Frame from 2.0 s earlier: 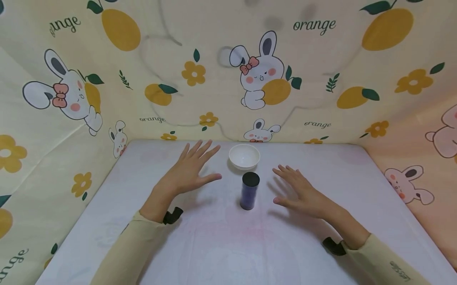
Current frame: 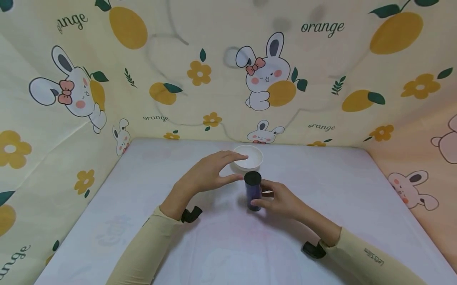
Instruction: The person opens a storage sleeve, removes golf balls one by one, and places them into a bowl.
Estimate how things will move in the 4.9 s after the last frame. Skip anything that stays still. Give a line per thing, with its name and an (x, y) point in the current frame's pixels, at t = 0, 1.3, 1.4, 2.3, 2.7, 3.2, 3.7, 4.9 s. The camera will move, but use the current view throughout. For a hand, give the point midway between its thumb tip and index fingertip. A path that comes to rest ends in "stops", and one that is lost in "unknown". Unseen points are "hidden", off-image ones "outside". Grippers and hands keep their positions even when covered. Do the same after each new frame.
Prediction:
clear plastic storage tube: (253, 194) (261, 184) (262, 183) (263, 180) (264, 180) stops
black tube cap: (253, 178) (247, 175) stops
blue golf ball: (253, 188) (254, 180) (253, 180) (251, 176) stops
blue golf ball: (253, 196) (263, 186) (263, 185) (262, 181) stops
blue golf ball: (254, 203) (272, 190) (272, 189) (274, 185) (274, 184) stops
left hand: (249, 168) (252, 177) stops
right hand: (255, 193) (264, 189) (264, 189) (267, 185) (268, 184) stops

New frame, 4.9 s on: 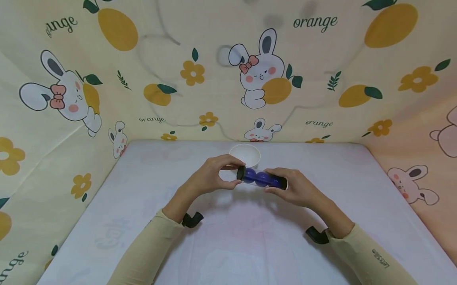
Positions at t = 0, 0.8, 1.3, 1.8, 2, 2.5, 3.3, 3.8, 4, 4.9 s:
black tube cap: (241, 173) (240, 172) (236, 169) (230, 166) (229, 169) (222, 177) (216, 181) (212, 182) (212, 184) hidden
left hand: (246, 175) (245, 173) (241, 171) (235, 167) (233, 169) (226, 177) (220, 181) (215, 181) (216, 180) (240, 175)

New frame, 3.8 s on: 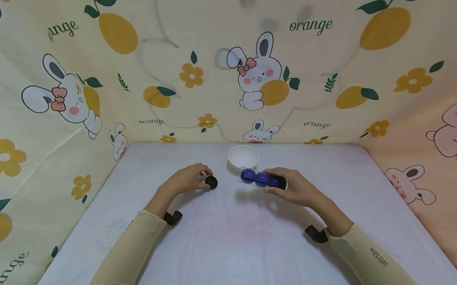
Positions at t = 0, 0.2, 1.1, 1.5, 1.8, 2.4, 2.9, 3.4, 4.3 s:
blue golf ball: (248, 176) (248, 175) (247, 177) (246, 178) (246, 177) (247, 177) (248, 176) (240, 176) (237, 173)
left hand: (214, 182) (215, 181) (239, 175) (243, 178) (243, 178) (244, 178) (244, 177) (245, 176) (241, 173)

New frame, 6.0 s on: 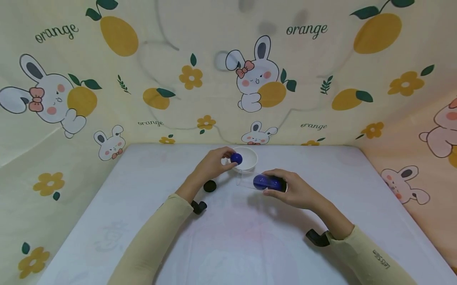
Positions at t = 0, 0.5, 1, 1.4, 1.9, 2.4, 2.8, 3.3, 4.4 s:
left hand: (241, 160) (242, 161) (243, 160) (241, 159) (239, 163) (240, 170) (243, 174) stops

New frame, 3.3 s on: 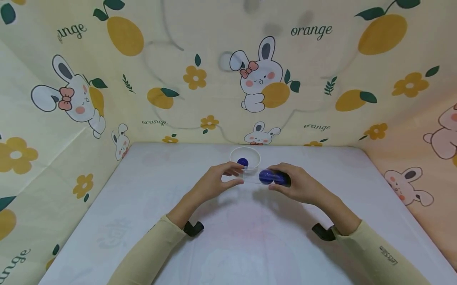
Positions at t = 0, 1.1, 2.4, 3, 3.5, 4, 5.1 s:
blue golf ball: (266, 177) (264, 176) (241, 175) (235, 168) (233, 162) (235, 159) (238, 159)
blue golf ball: (279, 178) (278, 177) (256, 176) stops
left hand: (248, 175) (248, 176) (246, 175) (242, 168) (240, 162) (241, 158) (244, 160)

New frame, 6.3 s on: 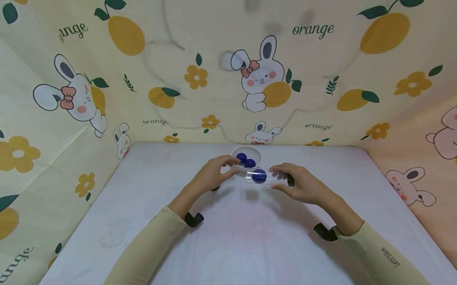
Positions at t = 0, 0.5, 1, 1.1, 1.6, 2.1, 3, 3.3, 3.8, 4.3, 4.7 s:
blue golf ball: (259, 176) (259, 176) (258, 176) (258, 176) (258, 177) (258, 178) (256, 178) (248, 178) (242, 177) (239, 170) (240, 165)
left hand: (243, 167) (245, 173) (249, 175) (249, 176) (250, 177) (250, 178) (249, 179) (250, 179) (248, 178) (244, 170) (245, 165)

